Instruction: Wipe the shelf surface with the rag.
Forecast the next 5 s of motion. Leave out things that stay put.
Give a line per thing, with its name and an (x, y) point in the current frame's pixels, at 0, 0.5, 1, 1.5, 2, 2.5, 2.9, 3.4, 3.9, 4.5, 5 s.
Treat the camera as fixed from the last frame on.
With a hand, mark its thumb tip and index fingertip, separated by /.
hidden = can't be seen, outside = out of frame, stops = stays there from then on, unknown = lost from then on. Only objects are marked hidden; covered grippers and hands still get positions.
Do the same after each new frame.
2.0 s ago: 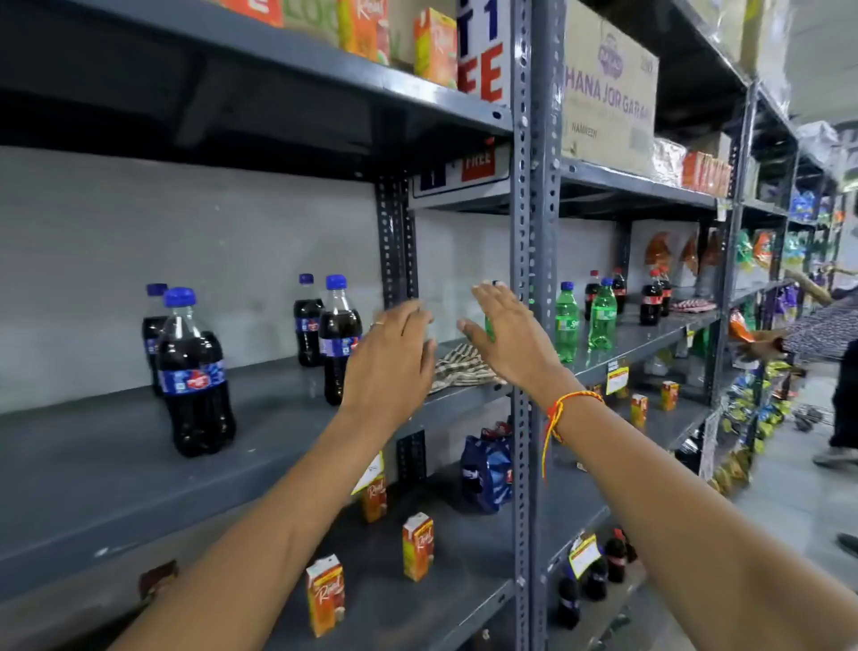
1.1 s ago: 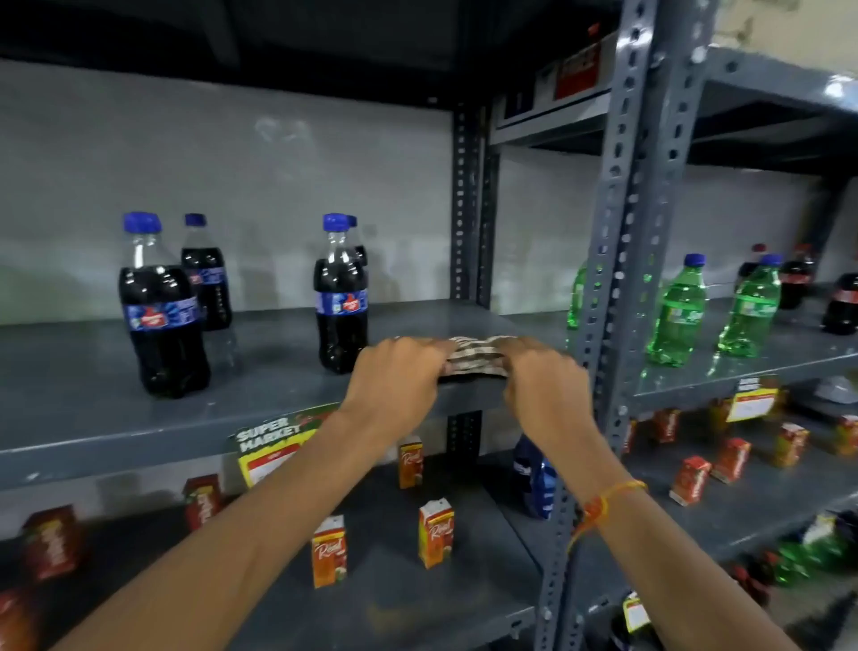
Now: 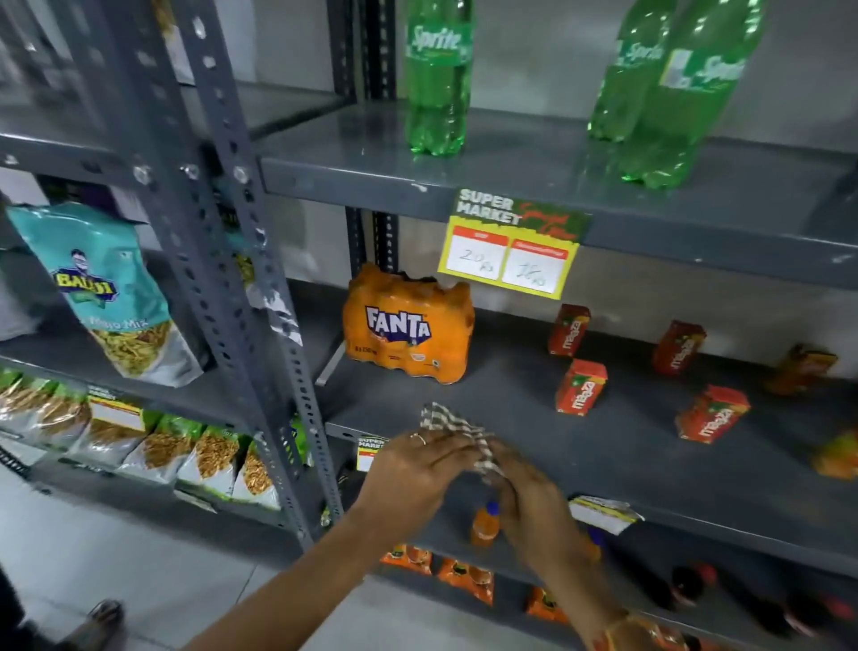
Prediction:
checkered rag: (460, 436) (423, 406) (436, 415) (501, 449) (542, 453) (561, 448) (680, 497) (734, 503) (734, 499) (792, 510) outside
left hand: (443, 457)/(477, 454) (378, 410)/(390, 394) (377, 399)/(370, 379) (424, 411)/(417, 387) (476, 423)/(469, 402) (520, 444)/(505, 419) (590, 467)/(568, 446) (685, 491)/(645, 456) (707, 499)/(666, 468) (804, 518)/(748, 480) (852, 534)/(797, 497)
right hand: (502, 489)/(483, 441) (427, 417)/(434, 392) (402, 405)/(408, 386) (516, 444)/(509, 435) (540, 478)/(522, 437) (568, 456)/(546, 422) (669, 486)/(665, 469) (763, 522)/(738, 482) (747, 525)/(729, 479) (813, 527)/(778, 483) outside

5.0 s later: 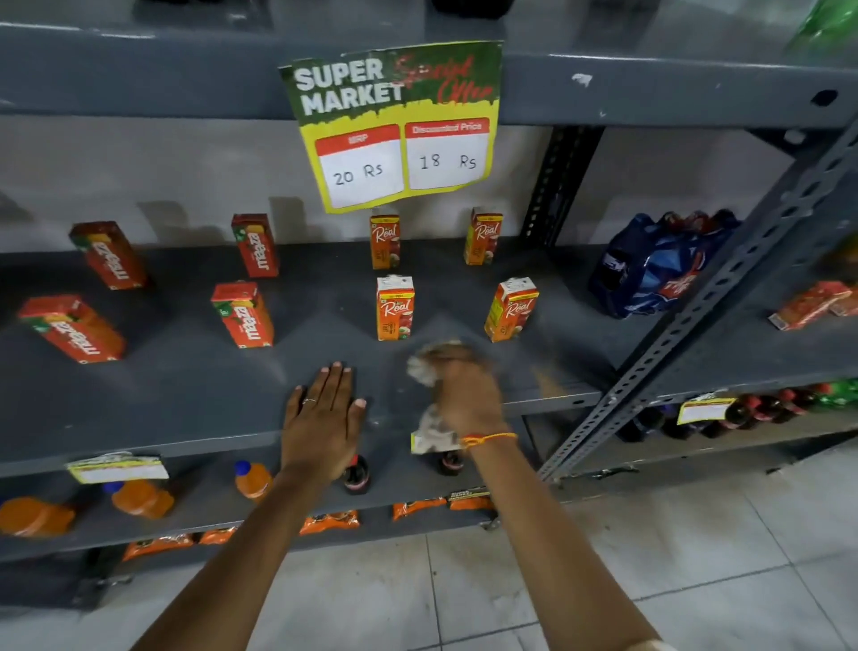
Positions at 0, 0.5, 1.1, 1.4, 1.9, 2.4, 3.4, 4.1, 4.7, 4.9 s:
checkered rag: (436, 387) (519, 393) (557, 382) (556, 288) (521, 257) (557, 335) (549, 381) (451, 294) (434, 300) (435, 282)
left hand: (357, 398)/(345, 374) (390, 400)/(379, 379) (464, 371)/(457, 344) (461, 371)/(455, 352) (460, 367)/(457, 346) (460, 368)/(453, 347) (456, 379)/(454, 354) (378, 376)/(380, 363) stops
right hand: (441, 394)/(421, 364) (529, 385)/(524, 374) (577, 375)/(575, 361) (561, 274)/(552, 258) (517, 286)/(508, 248) (526, 371)/(529, 318) (530, 382)/(516, 352) (450, 294)/(436, 258) (414, 272)/(420, 247) (413, 324)/(412, 262)

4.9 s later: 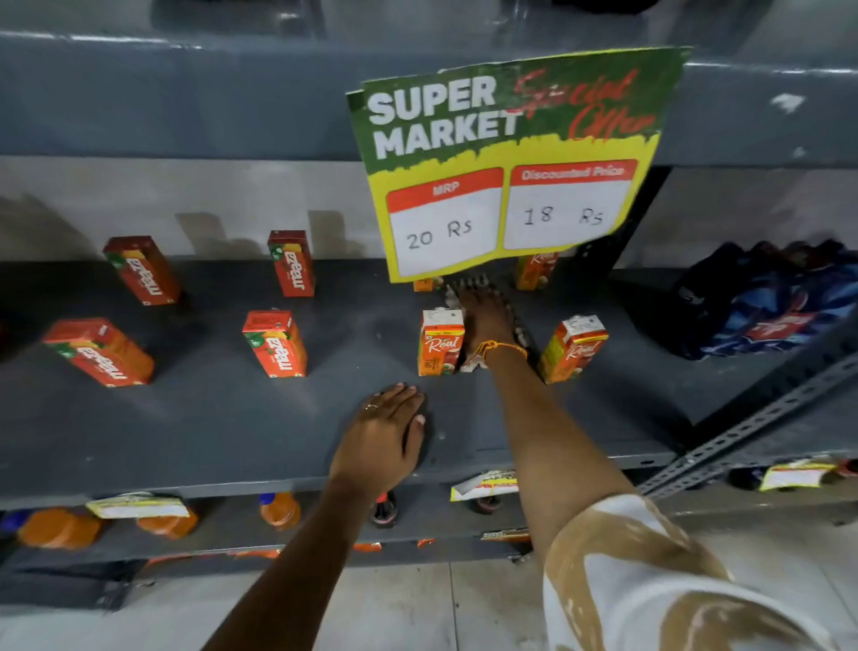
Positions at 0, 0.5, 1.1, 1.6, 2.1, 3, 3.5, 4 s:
checkered rag: (483, 309) (502, 403) (499, 435) (486, 414) (394, 438) (429, 448) (357, 465) (360, 281)
left hand: (417, 416)/(417, 400) (416, 417)/(414, 404) (389, 436)/(389, 415) (329, 440)/(333, 415) (311, 434)/(323, 418) (288, 435)/(300, 416) (272, 426)/(283, 414) (278, 427)/(290, 415)
right hand: (456, 353)/(458, 285) (504, 421)/(478, 377) (522, 445)/(481, 412) (483, 412)/(470, 378) (380, 459)/(346, 418) (431, 418)/(436, 390) (364, 454)/(347, 405) (346, 295)/(347, 246)

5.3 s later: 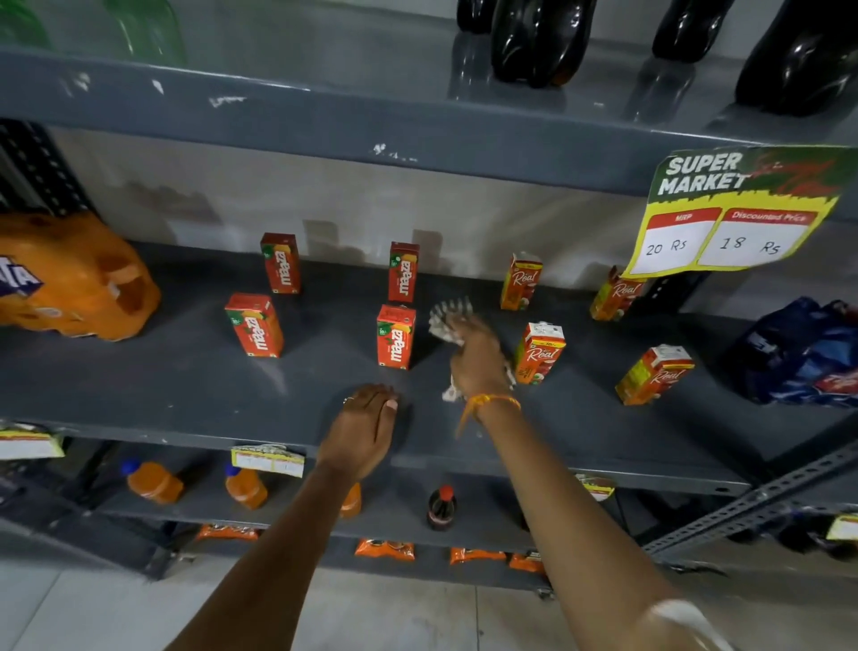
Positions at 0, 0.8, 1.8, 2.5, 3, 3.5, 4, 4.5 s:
checkered rag: (459, 336) (400, 417) (348, 274) (304, 450) (284, 392) (220, 387) (220, 332) (219, 291)
left hand: (390, 400)/(392, 399) (262, 403)/(277, 408) (193, 383)/(210, 382) (189, 386)/(205, 380) (177, 385)/(196, 382) (108, 389)/(138, 381) (102, 374)/(129, 371) (105, 372)/(127, 363)
right hand: (471, 354)/(454, 315) (410, 448)/(375, 402) (340, 291)/(331, 260) (322, 465)/(290, 449) (285, 413)/(258, 377) (217, 415)/(187, 386) unknown

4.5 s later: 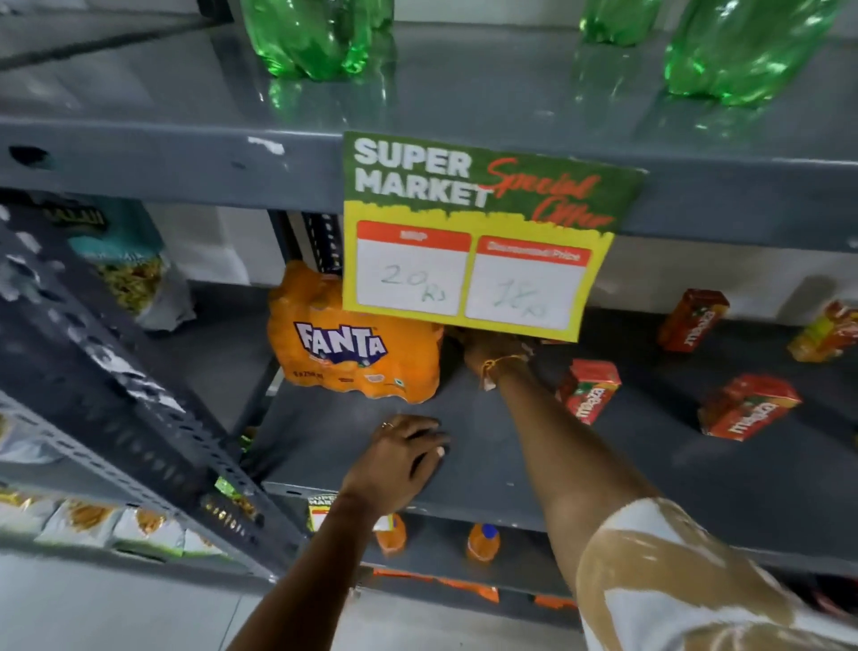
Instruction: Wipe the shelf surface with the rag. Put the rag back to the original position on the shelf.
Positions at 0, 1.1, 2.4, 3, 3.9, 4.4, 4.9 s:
checkered rag: (485, 344) (501, 436) (432, 566) (430, 430) (673, 567) hidden outside
left hand: (440, 445)/(446, 432) (388, 477)/(390, 438) (326, 479)/(331, 451) (347, 428)/(348, 426) (606, 477)/(589, 474) unknown
right hand: (467, 340)/(473, 310) (483, 467)/(479, 428) (486, 543)/(419, 503) (408, 467)/(411, 432) (708, 536)/(735, 562) unknown

